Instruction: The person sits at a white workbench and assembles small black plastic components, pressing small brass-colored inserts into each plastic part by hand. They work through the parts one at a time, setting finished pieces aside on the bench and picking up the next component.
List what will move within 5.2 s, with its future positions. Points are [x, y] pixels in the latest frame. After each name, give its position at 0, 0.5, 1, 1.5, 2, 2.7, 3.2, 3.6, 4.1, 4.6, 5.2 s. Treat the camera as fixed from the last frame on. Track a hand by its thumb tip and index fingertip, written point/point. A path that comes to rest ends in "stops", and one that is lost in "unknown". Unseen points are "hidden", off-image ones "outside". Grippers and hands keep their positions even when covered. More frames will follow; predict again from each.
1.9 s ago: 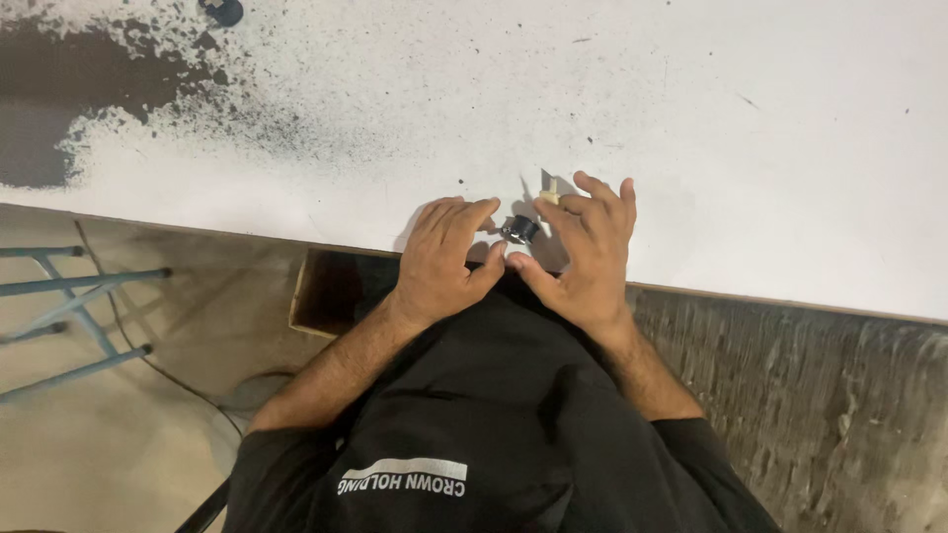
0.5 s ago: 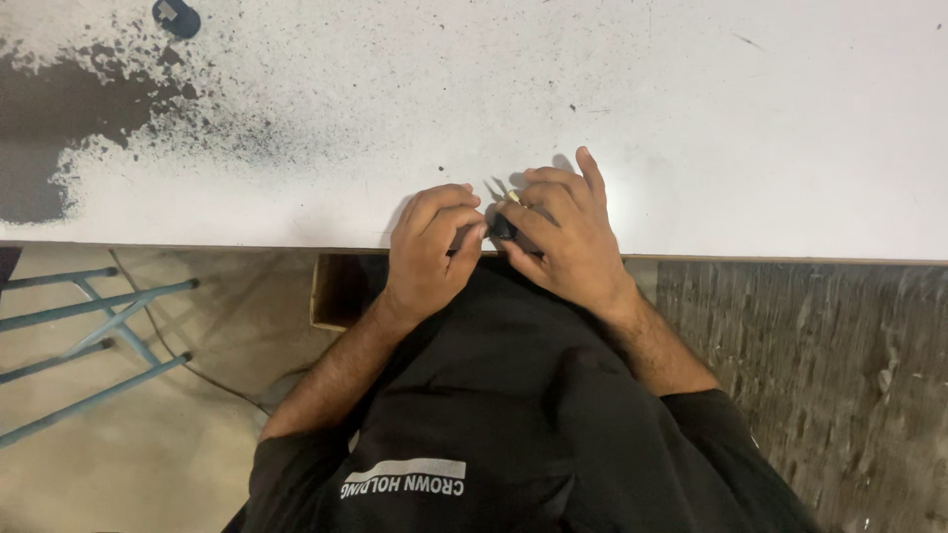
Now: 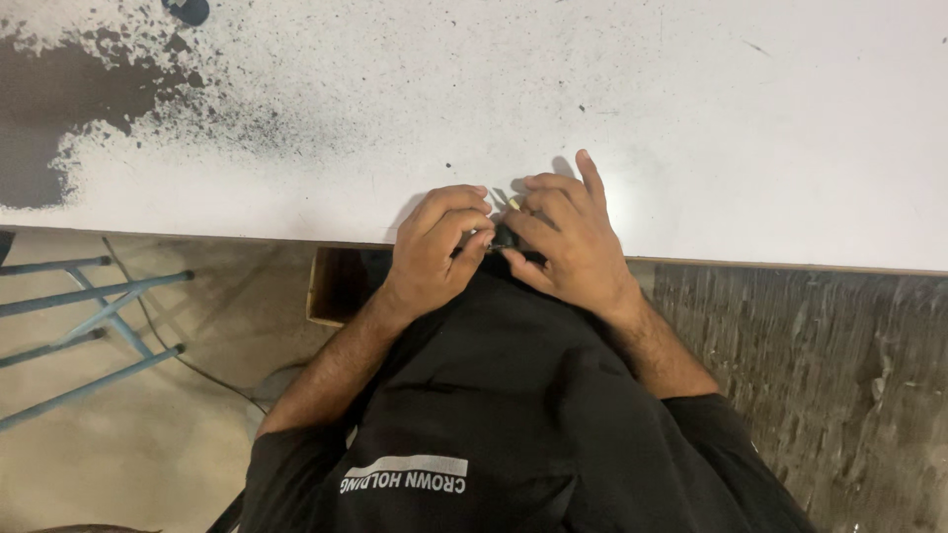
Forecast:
small blade with taped handle: [511, 203] [519, 193] [529, 187] [524, 188] [533, 181] [575, 203] [538, 239] [539, 242] [542, 244] [554, 243] [538, 212]
black plastic switch housing: [504, 237] [506, 228] [513, 218] [516, 220] [517, 210] [519, 210] [523, 211] [525, 213] [524, 215] [526, 215] [549, 135]
left hand: [490, 232]/[485, 224] [491, 241]/[486, 234] [489, 236]/[485, 233] [502, 217]/[496, 208] [489, 223]/[486, 215] [500, 232]/[492, 199] [507, 226]/[503, 218] [508, 228]/[502, 222] [510, 226]/[505, 223] [505, 220]/[503, 213] [313, 176]/[304, 185]
right hand: [507, 252]/[508, 221] [506, 245]/[512, 213] [508, 233]/[520, 205] [512, 237]/[520, 207] [516, 228]/[523, 199] [555, 226]/[562, 214] [528, 233]/[536, 231] [531, 236]/[538, 234] [533, 232]/[539, 232] [547, 233]/[552, 231] [543, 223]/[546, 220]

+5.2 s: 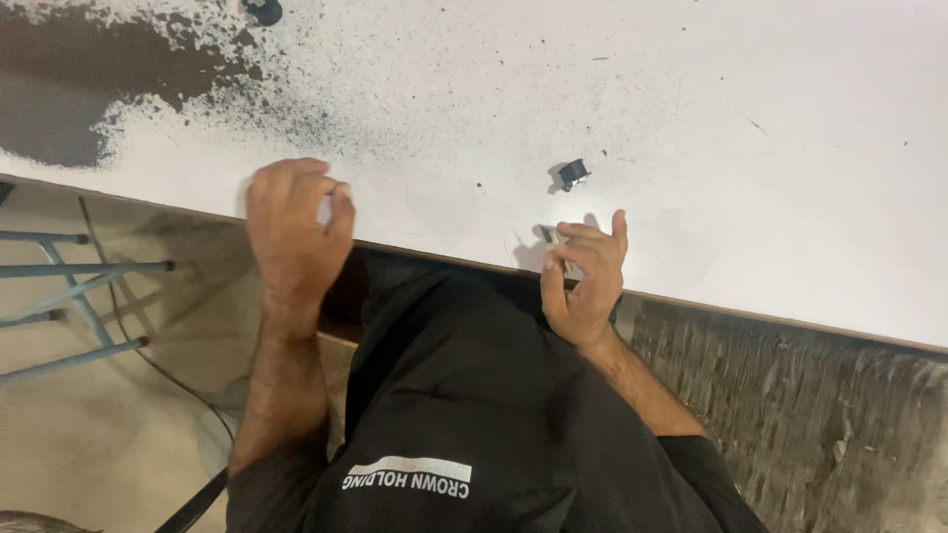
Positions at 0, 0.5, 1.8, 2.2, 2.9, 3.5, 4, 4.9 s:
small blade with taped handle: [551, 241] [531, 242] [561, 208] [552, 213] [552, 215] [545, 274] [537, 269] [535, 271]
black plastic switch housing: [262, 9] [262, 9] [529, 230] [533, 233] [529, 232] stops
left hand: [344, 178]/[334, 185] [225, 35]/[221, 31] [513, 241]/[531, 216] [514, 245]/[525, 226] [507, 243]/[507, 238] stops
right hand: [553, 252]/[558, 249] [537, 256]/[536, 253] [531, 258]/[546, 217] [528, 256]/[542, 222] [527, 256]/[544, 229] [536, 268]/[548, 264] [533, 268]/[542, 262] [527, 269]/[535, 267]

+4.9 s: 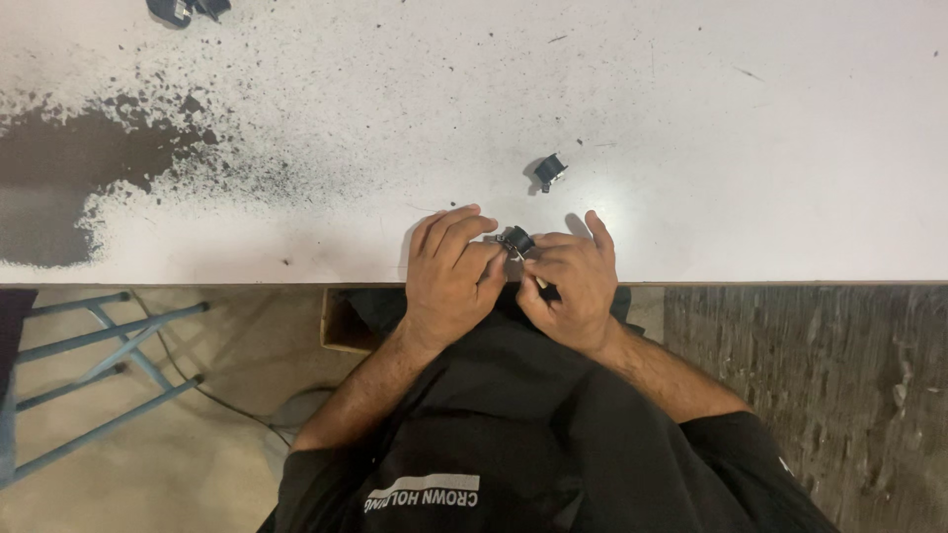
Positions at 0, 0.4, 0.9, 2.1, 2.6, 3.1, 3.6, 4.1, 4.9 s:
small blade with taped handle: [533, 272] [534, 273] [532, 271] [531, 265] [530, 264] [537, 271] [551, 214] [526, 223] [523, 229]
left hand: [501, 254]/[497, 249] [505, 254]/[501, 255] [513, 255]/[507, 250] [503, 258]/[501, 257] [502, 255]/[501, 253] [497, 254]/[499, 254] [495, 255]/[494, 206] [491, 253]/[490, 241] [490, 262]/[486, 252]
right hand: [526, 270]/[532, 270] [530, 269]/[535, 269] [528, 270]/[534, 269] [532, 270]/[540, 274] [532, 266]/[537, 268] [531, 267]/[533, 265] [545, 253]/[542, 230] [514, 268]/[521, 235] [511, 274]/[514, 244]

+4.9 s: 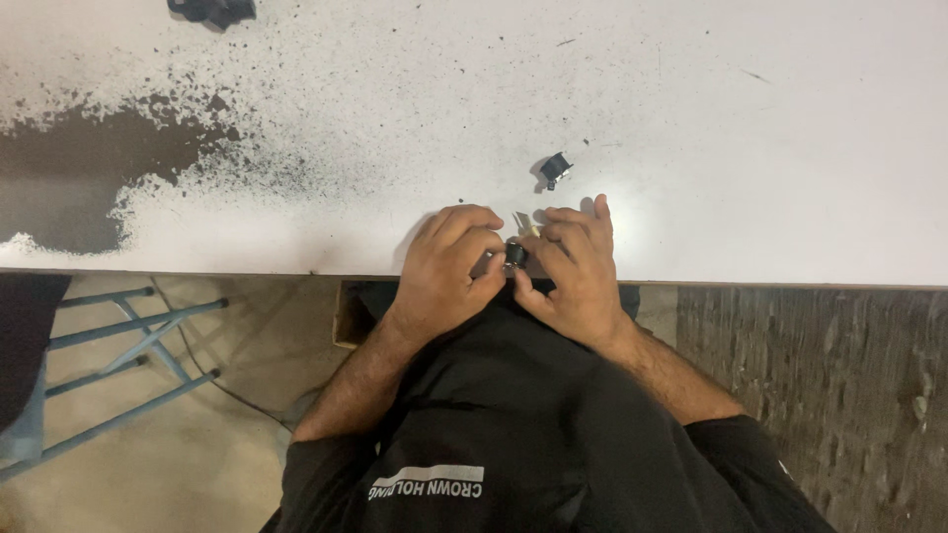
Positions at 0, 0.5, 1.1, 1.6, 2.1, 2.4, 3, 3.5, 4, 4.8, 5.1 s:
small blade with taped handle: [530, 228] [543, 224] [556, 267] [551, 263] [557, 252] [559, 236] [558, 241] [566, 233] [577, 233] [624, 116] [553, 210]
black plastic switch housing: [555, 169] [555, 169] [555, 169] [555, 169] [555, 169] [555, 169] [555, 169] [555, 169] [555, 169] [639, 125] [712, 101]
black plastic switch housing: [514, 253] [516, 249] [538, 243] [536, 240] [544, 227] [553, 216] [552, 216] [553, 219] [553, 219] [627, 188] [656, 188]
black plastic switch housing: hidden hidden hidden [234, 1] [234, 1] [234, 1] [234, 1] [234, 1] [234, 1] [234, 1] outside
left hand: [497, 259]/[493, 249] [498, 261]/[491, 256] [517, 252]/[511, 254] [518, 250]/[511, 251] [522, 239]/[518, 236] [516, 244]/[515, 242] [520, 247]/[520, 241] [520, 250]/[520, 244] [528, 252]/[524, 247] [290, 63]/[237, 11] outside
right hand: [518, 272]/[521, 242] [535, 263]/[535, 244] [548, 262]/[553, 261] [546, 259]/[549, 258] [546, 246]/[550, 240] [553, 238]/[562, 224] [550, 241]/[556, 232] [564, 248]/[556, 243] [572, 249]/[567, 238] [606, 181]/[614, 141] [553, 247]/[555, 222]

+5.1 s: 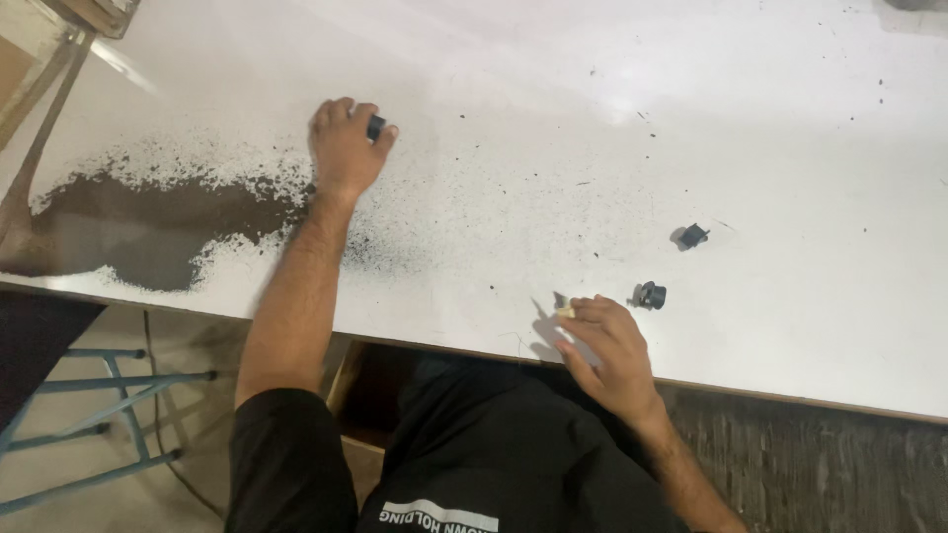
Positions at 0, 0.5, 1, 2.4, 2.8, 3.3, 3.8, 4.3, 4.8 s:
small blade with taped handle: [564, 308] [586, 296] [582, 299] [570, 301] [558, 349] [556, 351] [553, 349] [549, 345] [552, 342]
black plastic switch housing: [376, 129] [520, 272] [531, 280] [545, 317] stops
left hand: [406, 124]/[383, 97] [530, 296]/[537, 249] [527, 300]/[523, 273] [528, 332]/[527, 322] [530, 335]/[528, 323] [528, 338]/[529, 330] [531, 334]/[525, 324] stops
right hand: [562, 340]/[566, 317] [580, 324]/[583, 302] [575, 322]/[578, 306] [550, 340]/[568, 316] [553, 352]/[563, 342] [547, 352]/[553, 342] [548, 349]/[554, 344] [549, 354]/[557, 351] [552, 348]/[553, 341]

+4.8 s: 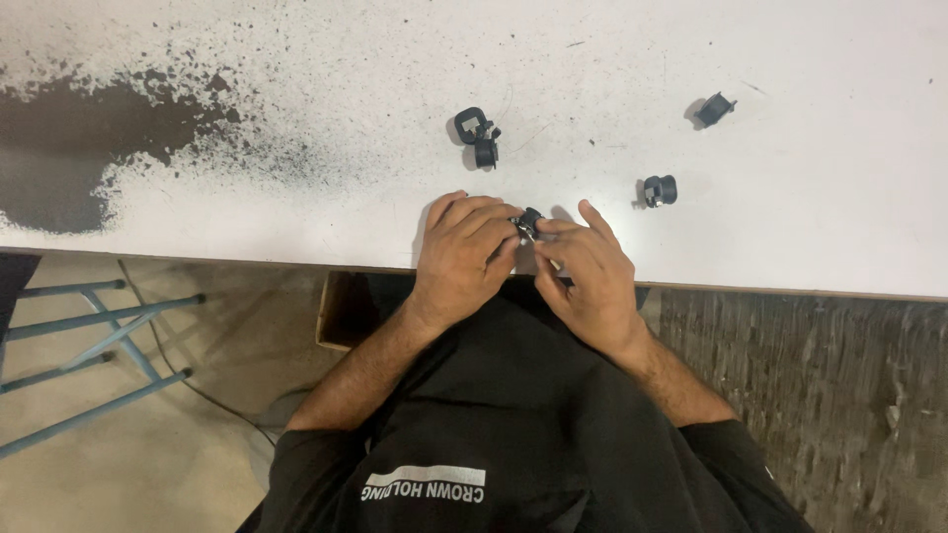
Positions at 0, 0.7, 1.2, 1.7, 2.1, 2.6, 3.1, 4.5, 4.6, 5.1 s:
small blade with taped handle: [541, 250] [562, 178] [547, 197] [555, 196] [547, 207] [547, 211] [548, 210] [555, 255] [589, 247] [557, 214]
black plastic switch housing: [527, 224] [531, 207] [532, 224] [541, 223] [537, 231] [536, 232] [534, 234] [547, 222] [564, 212] [642, 217]
black plastic switch housing: [486, 152] [486, 152] [486, 152] [486, 152] [486, 152] [486, 152] [486, 152] [486, 152] [486, 152] [501, 182]
left hand: [513, 242]/[515, 229] [527, 240]/[528, 179] [506, 236]/[511, 215] [521, 252]/[523, 218] [516, 239]/[514, 230] [523, 244]/[523, 240] [507, 240]/[502, 235] [526, 238]/[517, 238] [523, 224]/[511, 216] [501, 200]/[503, 162]
right hand: [541, 257]/[542, 251] [563, 228]/[560, 187] [541, 244]/[546, 211] [546, 242]/[553, 211] [541, 249]/[548, 221] [538, 254]/[548, 224] [541, 253]/[549, 223] [553, 251]/[553, 239] [576, 242]/[585, 230] [557, 236]/[546, 222]

